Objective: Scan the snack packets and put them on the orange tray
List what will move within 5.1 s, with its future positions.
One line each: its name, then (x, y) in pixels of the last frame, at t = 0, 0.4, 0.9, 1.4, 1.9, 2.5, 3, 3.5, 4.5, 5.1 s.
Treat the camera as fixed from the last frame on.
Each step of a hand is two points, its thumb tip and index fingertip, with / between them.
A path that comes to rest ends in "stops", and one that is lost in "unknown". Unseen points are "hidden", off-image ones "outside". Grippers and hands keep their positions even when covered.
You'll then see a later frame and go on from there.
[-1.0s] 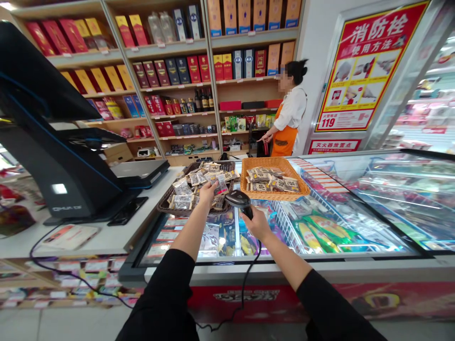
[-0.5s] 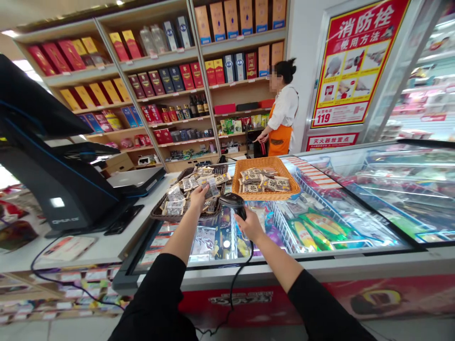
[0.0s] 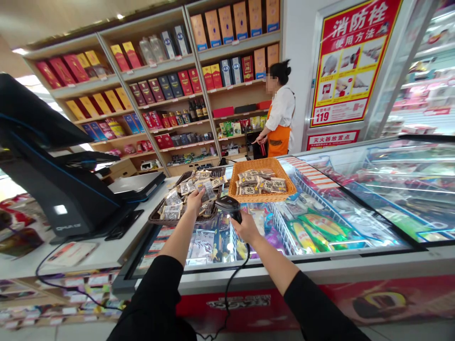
black barcode scanner: (232, 208) (257, 195) (248, 198) (250, 200) (229, 208) (225, 211) (275, 197) (255, 199) (242, 204) (237, 204)
clear snack packet: (208, 190) (221, 168) hidden hidden hidden hidden hidden hidden hidden hidden
clear snack packet: hidden hidden hidden (209, 201) (204, 194) (204, 194) (251, 178) hidden hidden hidden
left hand: (207, 187)/(204, 194) (218, 176)/(219, 166) (209, 199)/(207, 199) (213, 208)/(206, 198) (200, 191)/(200, 192) (199, 192)/(201, 191) (255, 185)/(259, 180) (211, 196)/(211, 194) (208, 193)/(210, 188) (209, 188)/(209, 188)
right hand: (230, 219)/(232, 221) (250, 202)/(250, 205) (242, 204)/(245, 209) (244, 207)/(248, 211) (228, 221)/(230, 220) (224, 224)/(227, 223) (273, 198)/(269, 204) (251, 202)/(252, 207) (237, 210)/(241, 212) (233, 211)/(236, 213)

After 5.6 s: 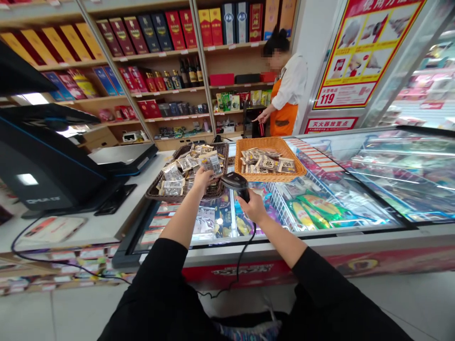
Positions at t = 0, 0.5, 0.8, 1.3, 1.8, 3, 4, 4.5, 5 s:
black barcode scanner: (239, 186) (239, 186) (239, 185) (281, 177) (252, 179) (246, 181) (239, 185) (242, 183) (277, 175)
clear snack packet: (211, 164) (212, 164) (212, 165) (254, 166) hidden hidden hidden hidden hidden
clear snack packet: hidden hidden hidden hidden (173, 168) (212, 166) (215, 164) (214, 164) (250, 158)
left hand: (216, 172)/(214, 167) (214, 164)/(213, 165) (213, 164)/(213, 165) (259, 169)/(257, 163) (192, 170)/(188, 160) (212, 161)/(210, 160) (215, 165)/(211, 159) (214, 164)/(210, 158) (245, 161)/(245, 152)
right hand: (236, 199)/(240, 196) (236, 197)/(238, 196) (237, 197)/(240, 196) (275, 178)/(275, 183) (248, 185)/(250, 189) (241, 191)/(244, 192) (237, 197)/(237, 192) (239, 194)/(241, 193) (276, 177)/(269, 186)

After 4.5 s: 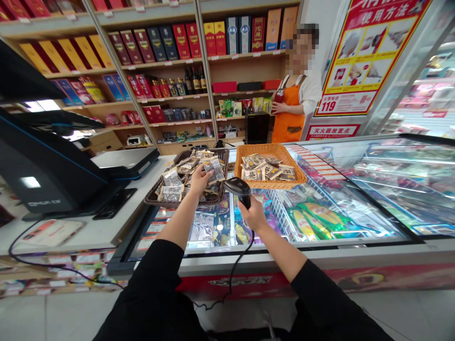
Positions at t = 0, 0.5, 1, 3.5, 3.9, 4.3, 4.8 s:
black barcode scanner: (241, 190) (276, 183) (248, 189) hidden (257, 185) (257, 186) (247, 189)
clear snack packet: (214, 170) (250, 165) hidden hidden hidden hidden hidden
left hand: (214, 171)/(211, 164) (245, 168)/(245, 158) (211, 181)/(208, 179) (221, 171)/(222, 167) (201, 181)/(207, 175) (201, 181)/(208, 172) (213, 184)/(209, 177)
right hand: (238, 202)/(240, 200) (276, 185)/(269, 193) (245, 193)/(247, 195) unknown

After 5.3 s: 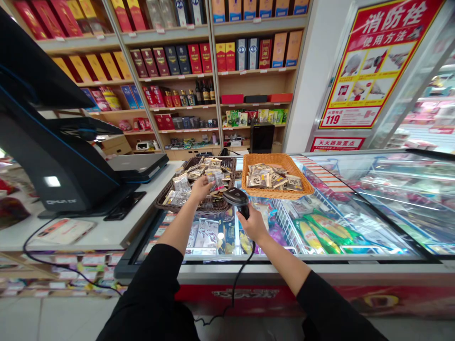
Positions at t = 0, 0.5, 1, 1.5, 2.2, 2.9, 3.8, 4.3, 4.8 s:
black barcode scanner: (240, 200) (244, 199) (283, 193) (276, 191) (265, 192) (244, 195) (263, 194) (298, 196) (285, 193)
clear snack packet: (215, 179) (214, 179) (264, 176) hidden hidden hidden hidden hidden hidden
clear snack packet: hidden hidden hidden hidden (218, 183) (223, 176) (221, 174) (273, 172) hidden
left hand: (217, 183)/(214, 182) (215, 181)/(212, 180) (272, 182)/(274, 178) (234, 179)/(236, 176) (217, 178)/(217, 183) (225, 176)/(221, 175) (221, 174)/(218, 174) (279, 178)/(279, 175) (230, 174)/(232, 174)
right hand: (238, 212)/(238, 210) (242, 210)/(244, 210) (279, 194)/(277, 199) (268, 196)/(268, 200) (259, 197)/(261, 201) (241, 208)/(243, 205) (257, 200)/(259, 203) (293, 197)/(288, 201) (278, 194)/(274, 199)

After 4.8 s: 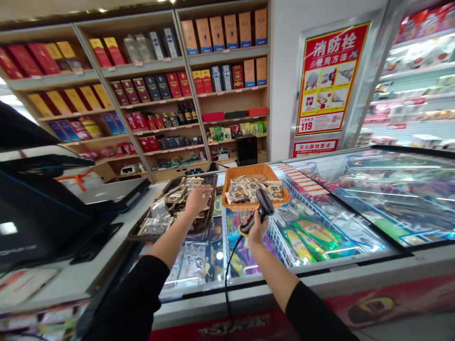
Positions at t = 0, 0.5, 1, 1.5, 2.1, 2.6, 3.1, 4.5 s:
black barcode scanner: (263, 207) (242, 212) (241, 211) (220, 219) (232, 215) (270, 207) (267, 206) (225, 217)
clear snack packet: hidden hidden (201, 206) (194, 198) (195, 197) (240, 187) (244, 187) hidden
left hand: (210, 194)/(213, 193) (202, 208)/(202, 207) (207, 207)/(200, 199) (199, 203)/(196, 200) (199, 201)/(196, 201) (244, 192)/(242, 189) (240, 185)/(234, 181) unknown
right hand: (256, 209)/(254, 214) (236, 218)/(240, 221) (235, 218)/(239, 221) (218, 233)/(221, 231) (228, 225)/(231, 226) (266, 209)/(264, 213) (260, 209)/(260, 213) (222, 230)/(226, 230)

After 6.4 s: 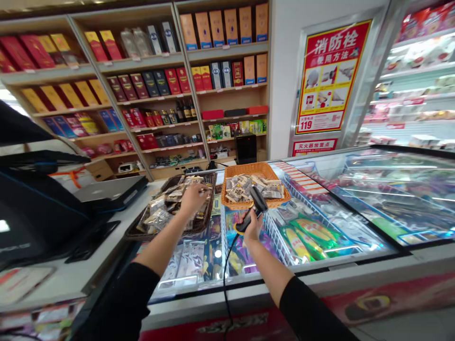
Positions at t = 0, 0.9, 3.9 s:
black barcode scanner: (257, 204) (234, 210) (237, 210)
left hand: (208, 192)/(207, 190) (200, 213)/(195, 209) (194, 213)/(189, 211)
right hand: (249, 209)/(249, 212) (231, 217)/(234, 220) (235, 216)/(238, 219)

